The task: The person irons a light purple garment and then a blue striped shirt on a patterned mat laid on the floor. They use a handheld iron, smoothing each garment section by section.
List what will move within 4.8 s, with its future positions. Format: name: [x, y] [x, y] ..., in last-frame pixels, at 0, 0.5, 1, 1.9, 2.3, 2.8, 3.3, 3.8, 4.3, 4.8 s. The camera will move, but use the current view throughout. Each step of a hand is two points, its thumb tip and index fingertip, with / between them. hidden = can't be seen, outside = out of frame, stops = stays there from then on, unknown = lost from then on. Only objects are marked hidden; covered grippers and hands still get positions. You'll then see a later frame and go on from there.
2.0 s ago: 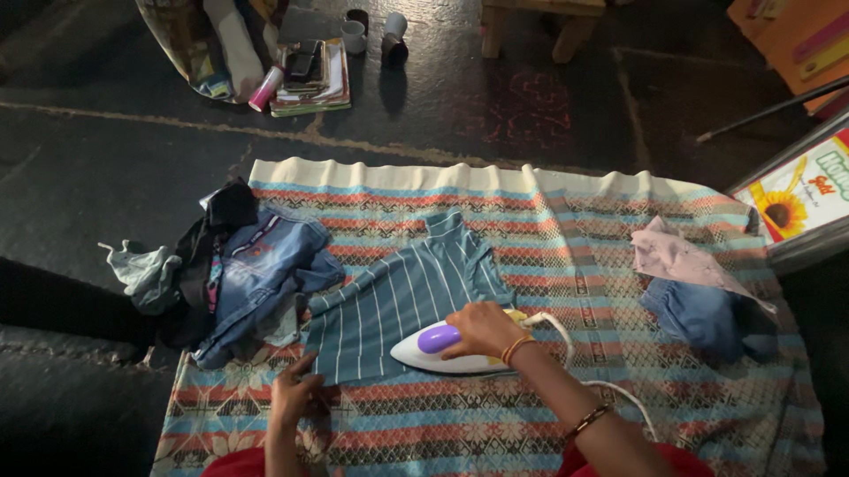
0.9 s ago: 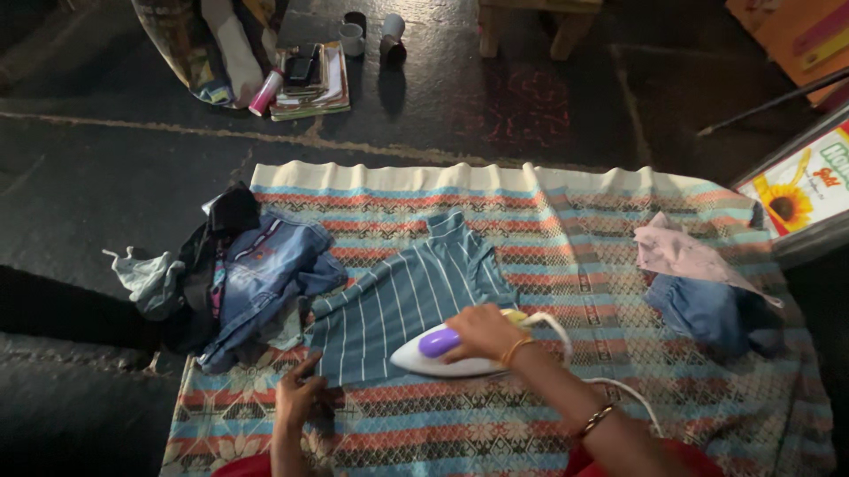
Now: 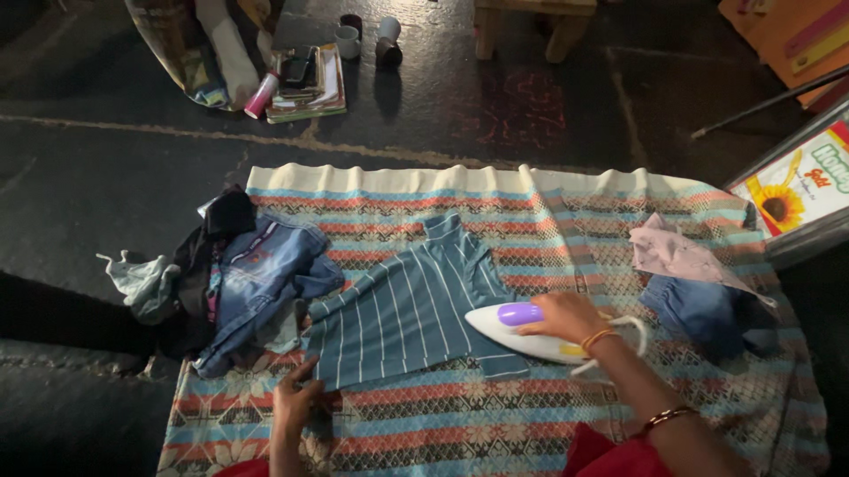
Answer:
white and purple iron: [537, 330] [560, 339] [561, 346] [606, 327] [612, 330] stops
blue striped shirt: [405, 307] [405, 307] [405, 307] [412, 317] [416, 347] [423, 351] [434, 273] [428, 271] [428, 280] [418, 288]
left hand: [318, 384]/[314, 358] [321, 377]/[314, 355] [447, 370]/[439, 334] [514, 366]/[510, 355] [475, 416]/[466, 410] [364, 306]/[356, 300] [411, 249]/[412, 202] [433, 367]/[429, 337] [399, 360]/[393, 335] [463, 380]/[459, 357]
right hand: [518, 338]/[533, 317] [547, 357]/[558, 331] [548, 363]/[558, 335] [574, 308]/[594, 277] [484, 318]/[482, 297] [495, 305]/[487, 296] [506, 283]/[514, 274] [504, 304]/[502, 298] [492, 335]/[492, 331] [482, 328]/[484, 320]

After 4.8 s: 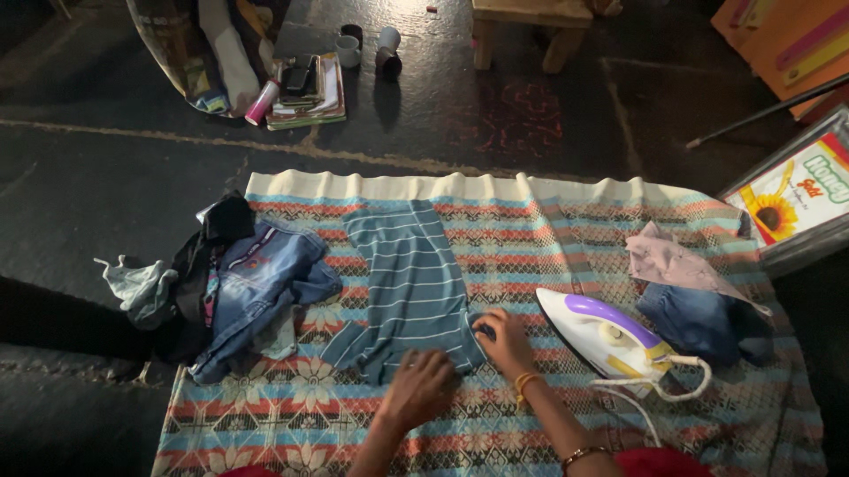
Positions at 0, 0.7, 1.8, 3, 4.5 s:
white and purple iron: [606, 338] [606, 338] [532, 348] [524, 351] [547, 344]
left hand: [457, 389]/[453, 365] [475, 393]/[470, 379] [461, 387]/[454, 380] [461, 387]/[435, 351] [455, 395]/[453, 389]
right hand: [476, 336]/[478, 327] [551, 306]/[555, 293] [513, 340]/[527, 318] [508, 354]/[518, 328] [530, 338]/[546, 324]

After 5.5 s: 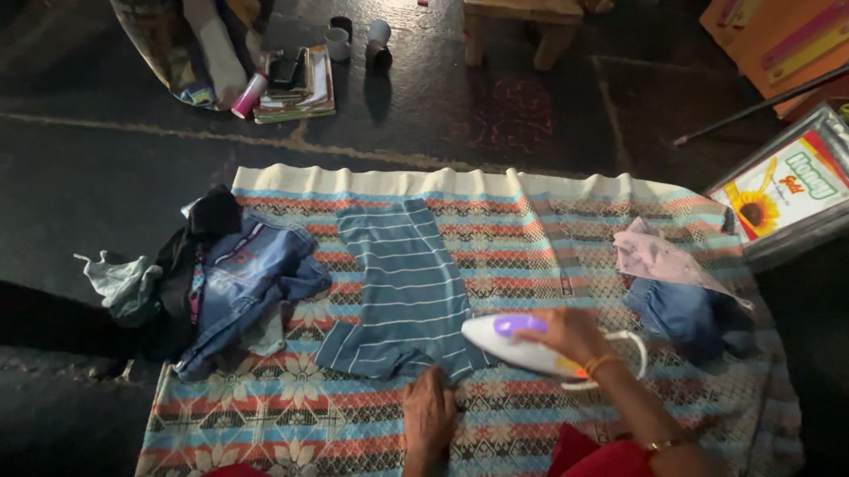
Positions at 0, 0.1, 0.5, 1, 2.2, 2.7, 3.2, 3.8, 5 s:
white and purple iron: [536, 343] [542, 334] [522, 342] [508, 355] [504, 362] [506, 367] [527, 351] [530, 349] [513, 344]
left hand: [446, 391]/[440, 371] [447, 393]/[441, 372] [447, 389]/[434, 362] [448, 394]/[430, 363] [441, 396]/[434, 393] [418, 385]/[416, 381] [416, 374]/[419, 381] [445, 390]/[438, 383] [455, 396]/[445, 384]
right hand: [517, 344]/[528, 319] [519, 322]/[538, 308] [504, 338]/[520, 320] [487, 355]/[505, 339] [486, 365]/[506, 345] [487, 376]/[508, 359] [507, 348]/[526, 342] [511, 343]/[534, 336] [491, 339]/[506, 321]

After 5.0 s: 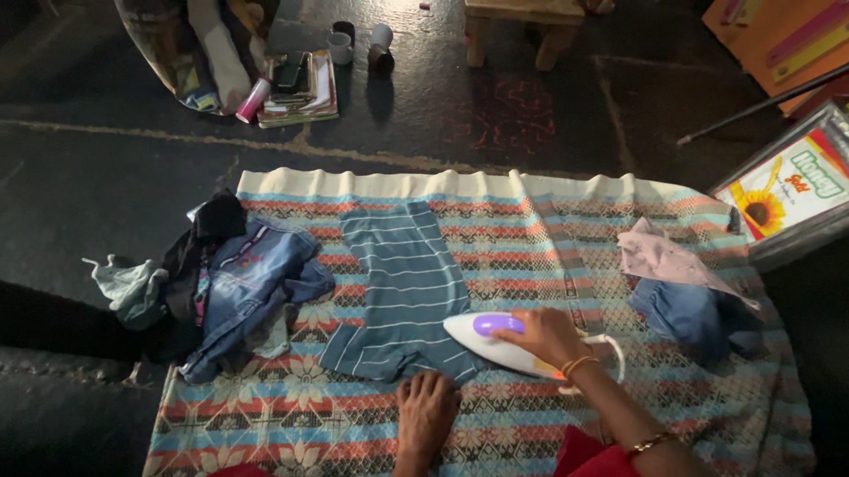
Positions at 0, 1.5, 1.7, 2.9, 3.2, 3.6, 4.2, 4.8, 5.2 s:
white and purple iron: [516, 343] [486, 345] [482, 352] [444, 355] [435, 359] [451, 365] [444, 373] [454, 358] [445, 361]
left hand: [458, 396]/[448, 383] [373, 343]/[358, 335] [371, 338]/[353, 340] [354, 375]/[348, 378] [351, 372]/[341, 371] [348, 372]/[336, 368] stops
right hand: [494, 338]/[509, 321] [460, 330]/[489, 328] [458, 344]/[487, 338] [419, 356]/[438, 335] [409, 361]/[431, 340] [430, 379]/[446, 359] [425, 388]/[449, 362] [432, 355]/[461, 352] [418, 362]/[447, 348]

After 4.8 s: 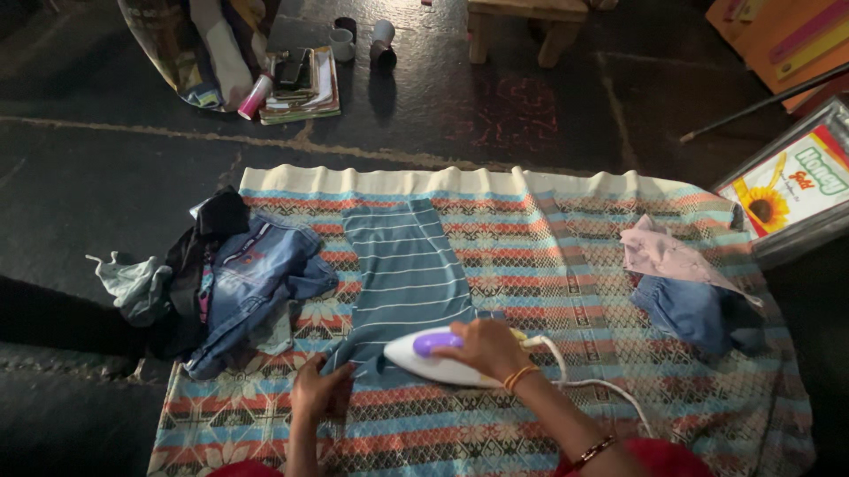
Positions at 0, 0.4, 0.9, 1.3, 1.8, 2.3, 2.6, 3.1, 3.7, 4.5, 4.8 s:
white and purple iron: [456, 356] [447, 360] [438, 369] [501, 360] [428, 378] [478, 365] [427, 391] [573, 355] [625, 353] stops
blue striped shirt: [409, 295] [409, 295] [409, 295] [409, 295] [409, 295] [409, 295] [409, 295] [414, 301] [454, 311] [462, 354] [434, 249]
left hand: [350, 367]/[337, 365] [351, 365]/[340, 363] [350, 366]/[342, 366] [344, 367]/[329, 362] [344, 370]/[342, 369] [350, 366]/[342, 372] [349, 368]/[342, 371] [352, 358]/[330, 361] [480, 401]/[492, 387] [431, 369]/[433, 362] [364, 226]/[364, 219]
right hand: [434, 353]/[463, 350] [420, 360]/[449, 346] [410, 379]/[435, 354] [479, 358]/[509, 349] [403, 385]/[429, 361] [453, 367]/[474, 352] [403, 404]/[435, 380] [551, 352]/[569, 347] [530, 330]/[531, 310] [456, 307]/[458, 313] [545, 202]/[542, 197]

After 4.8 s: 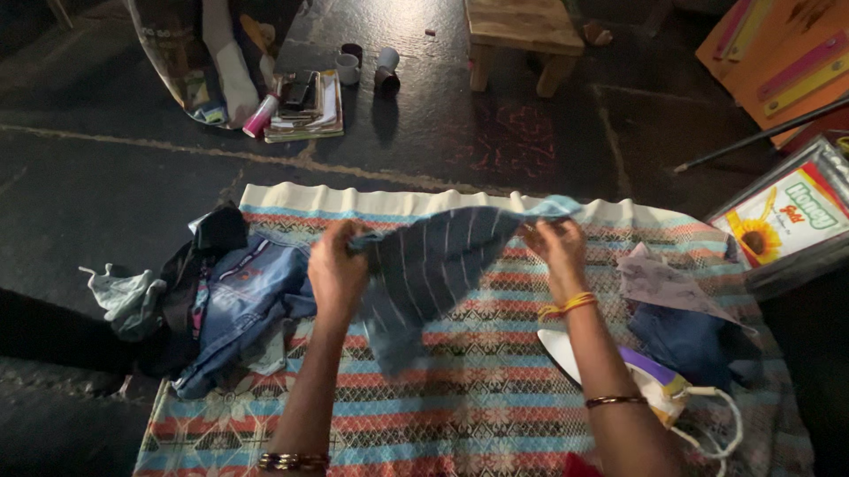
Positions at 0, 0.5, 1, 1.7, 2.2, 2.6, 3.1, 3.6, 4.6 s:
white and purple iron: [613, 375] [613, 375] [613, 375] [623, 368] [522, 328] [485, 310] [476, 352] [457, 343] [434, 350]
blue striped shirt: [431, 265] [438, 323] [445, 328] stops
left hand: [361, 240]/[362, 232] [344, 383]/[350, 365] [371, 382]/[350, 355] [364, 410]/[348, 385] [371, 395]/[346, 382] [389, 368]/[372, 346] [418, 389]/[380, 340] [416, 390]/[379, 342] [409, 380]/[380, 342]
right hand: [540, 222]/[537, 217] [526, 384]/[534, 365] [549, 383]/[544, 374] [640, 361]/[656, 351] [543, 326]/[538, 289] [491, 309]/[484, 276] [491, 354]/[476, 313] [473, 343]/[456, 305] [451, 344]/[429, 309]

